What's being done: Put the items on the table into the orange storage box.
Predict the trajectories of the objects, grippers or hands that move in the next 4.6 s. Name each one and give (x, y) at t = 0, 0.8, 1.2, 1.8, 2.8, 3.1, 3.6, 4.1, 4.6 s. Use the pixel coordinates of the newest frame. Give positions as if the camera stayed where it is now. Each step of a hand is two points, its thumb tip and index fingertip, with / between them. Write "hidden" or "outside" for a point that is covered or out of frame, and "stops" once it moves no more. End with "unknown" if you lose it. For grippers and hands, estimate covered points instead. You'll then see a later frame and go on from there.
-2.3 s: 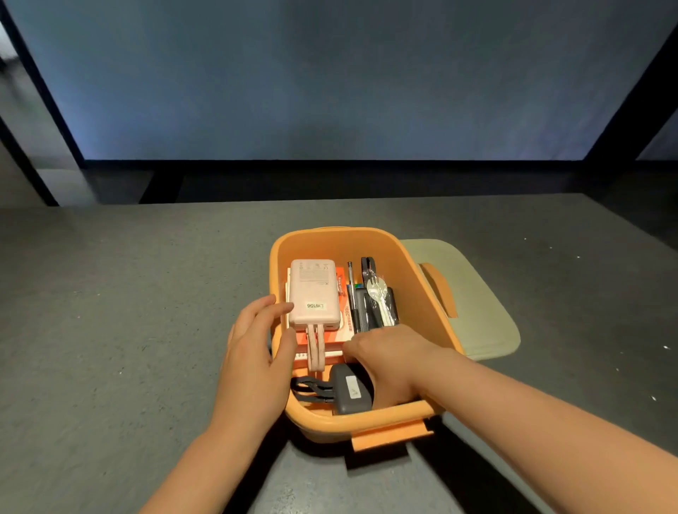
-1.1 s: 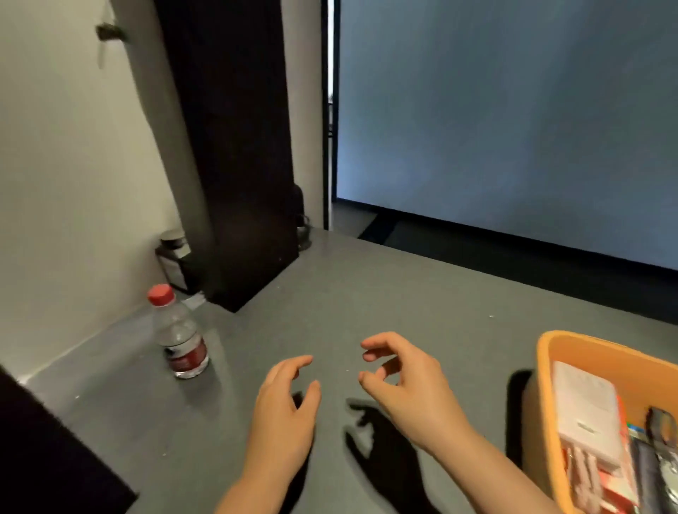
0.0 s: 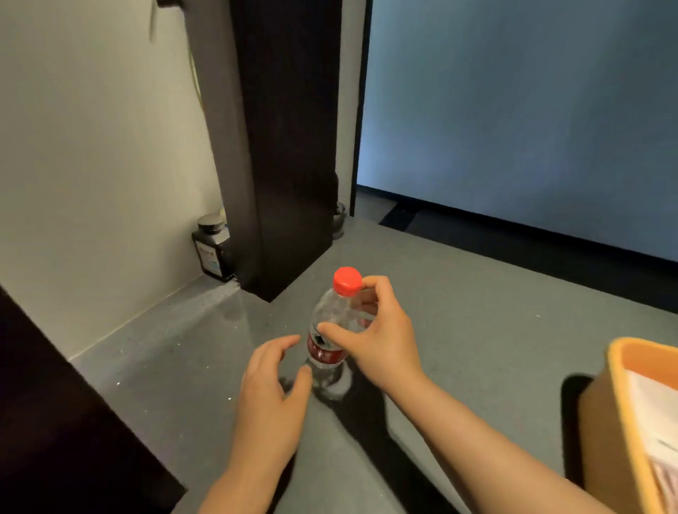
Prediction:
orange storage box: (634, 429) (634, 429) (634, 429) outside (526, 391) (533, 387) (559, 390) (568, 398) (594, 489)
water bottle with red cap and label: (335, 331) outside outside (667, 384) stops
left hand: (307, 364)/(305, 336) outside outside outside (548, 391)/(560, 393) (508, 358)/(517, 347) (541, 395)/(560, 397) (653, 451)/(663, 437) outside
right hand: (319, 328)/(349, 292) outside outside outside (643, 359)/(643, 347) (557, 420)/(557, 385) (644, 501)/(619, 479) outside outside

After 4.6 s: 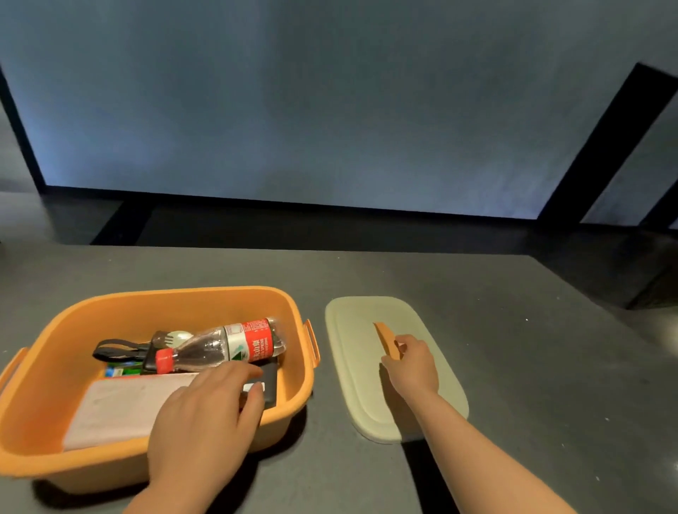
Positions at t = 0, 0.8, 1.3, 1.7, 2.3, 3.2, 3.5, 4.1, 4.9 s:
pale lid with orange handle: (390, 360) (264, 301) (191, 360) (178, 365) (171, 370) (172, 367) (188, 364) stops
left hand: (261, 385)/(265, 375) (68, 366)/(57, 327) (27, 409)/(23, 366) (186, 337)/(181, 300) (222, 355)/(219, 316) (145, 356)/(144, 320) (39, 394)/(9, 367) (45, 383)/(20, 374) (41, 380)/(44, 361)
right hand: (385, 355)/(396, 338) (270, 281)/(265, 249) (187, 337)/(178, 316) (232, 328)/(224, 309) (273, 345)/(303, 327) (185, 375)/(180, 329) (90, 390)/(78, 363) (90, 389)/(81, 364) (77, 403)/(85, 357)

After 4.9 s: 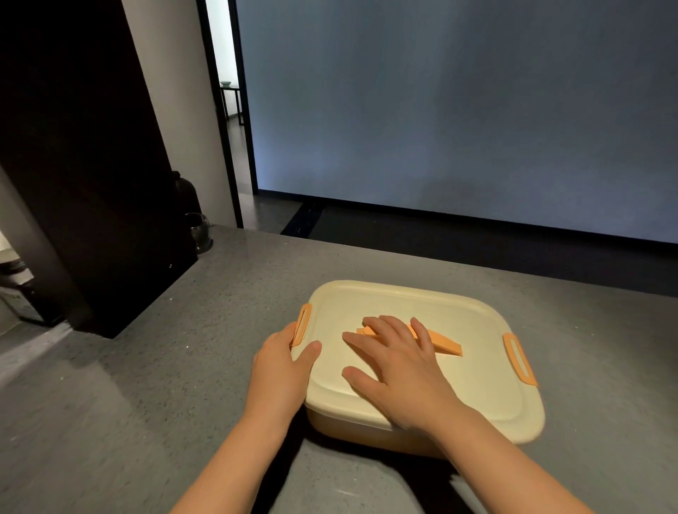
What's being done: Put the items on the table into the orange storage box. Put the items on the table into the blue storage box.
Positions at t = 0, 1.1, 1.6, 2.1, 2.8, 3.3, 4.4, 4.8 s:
pale lid with orange handle: (418, 358) (398, 359) hidden hidden hidden hidden hidden hidden
left hand: (316, 339)/(315, 325) (544, 470)/(560, 441) unknown
right hand: (347, 366)/(343, 330) outside/(599, 491) unknown

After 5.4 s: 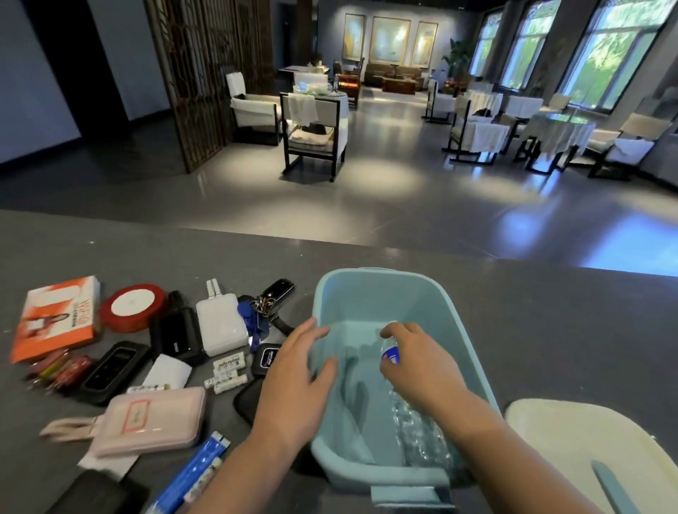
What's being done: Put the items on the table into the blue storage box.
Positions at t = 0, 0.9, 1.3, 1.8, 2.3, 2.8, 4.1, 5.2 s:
pink power bank with red-bordered sticker: (150, 421) (147, 423) (142, 419) (164, 380) (387, 345) (351, 369) (358, 407) (358, 407)
black power bank with red-bordered sticker: (95, 496) (95, 496) outside (91, 484) (271, 381) (251, 375) (353, 331) (355, 366)
left hand: (333, 353)/(333, 325) (101, 455)/(102, 416) outside/(67, 487) outside/(82, 455) (296, 423)/(260, 347) (276, 408)/(240, 342) (328, 324)/(320, 309) (328, 375)/(316, 334)
right hand: (387, 354)/(380, 329) (161, 445)/(154, 404) (134, 458)/(146, 390) (138, 438)/(176, 352) (365, 362)/(397, 332) (325, 360)/(365, 340) (372, 330)/(364, 318) (333, 366)/(368, 351)

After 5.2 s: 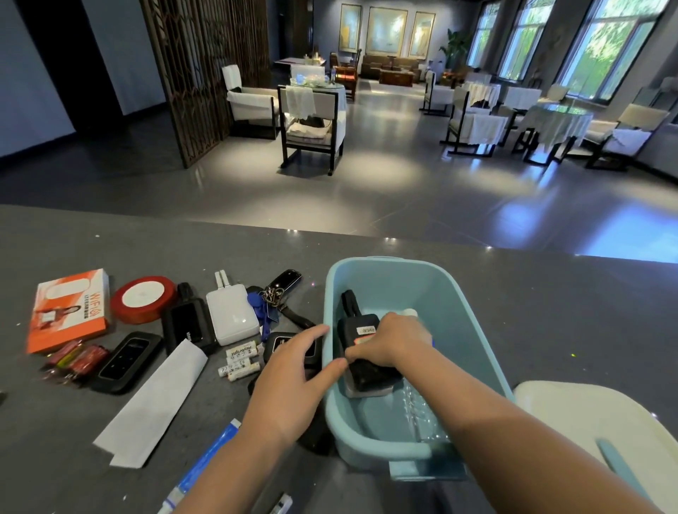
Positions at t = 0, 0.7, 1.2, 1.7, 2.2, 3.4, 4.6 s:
blue tube: (201, 466) (219, 450) (216, 463) (278, 326) (347, 285) (402, 298) (381, 321)
small white battery: (282, 504) (282, 504) (276, 509) (387, 367) hidden hidden hidden
left hand: (344, 358)/(331, 320) (214, 467)/(212, 431) (199, 509)/(198, 486) (270, 369)/(270, 352) (342, 311)/(340, 294) (349, 328)/(347, 299) (287, 397)/(281, 366)
right hand: (345, 352)/(378, 338) (261, 457)/(252, 426) outside/(268, 503) (368, 409)/(394, 353) (368, 305)/(385, 296) (413, 299)/(417, 302) (260, 381)/(262, 355)

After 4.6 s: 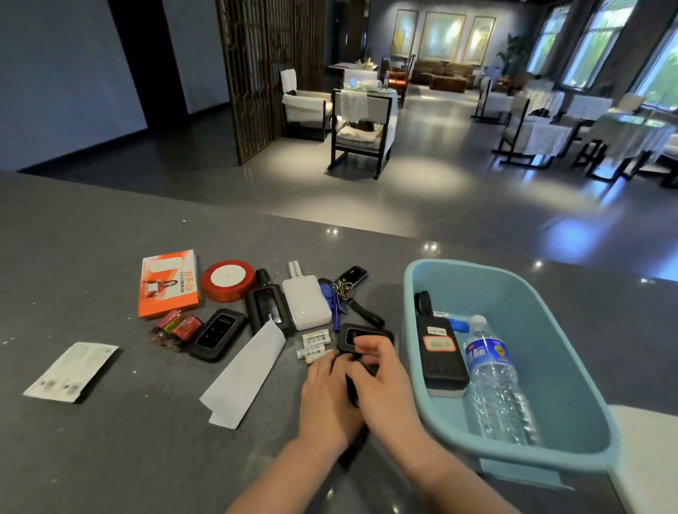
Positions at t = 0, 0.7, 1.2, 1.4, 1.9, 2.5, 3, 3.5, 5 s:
plain black rounded case: (355, 387) (305, 402) (301, 402) (303, 370) (402, 332) (452, 340) (464, 322) (440, 333) (444, 333)
black pocket wifi device with screen: (362, 337) (353, 338) (336, 385) (345, 366) (446, 335) (447, 335) (449, 335) hidden hidden
left hand: (365, 384)/(357, 354) (310, 435)/(316, 358) (322, 431)/(303, 367) (333, 405)/(307, 335) (434, 365)/(394, 286) (489, 387)/(446, 291) (448, 365)/(425, 314) (440, 374)/(431, 337) (325, 355)/(322, 341)
right hand: (346, 364)/(349, 340) (350, 355)/(357, 319) (324, 394)/(345, 369) (324, 384)/(346, 338) (434, 337)/(466, 320) (455, 322)/(453, 318) (466, 316)/(474, 316) (441, 328)/(459, 328) (334, 342)/(325, 327)

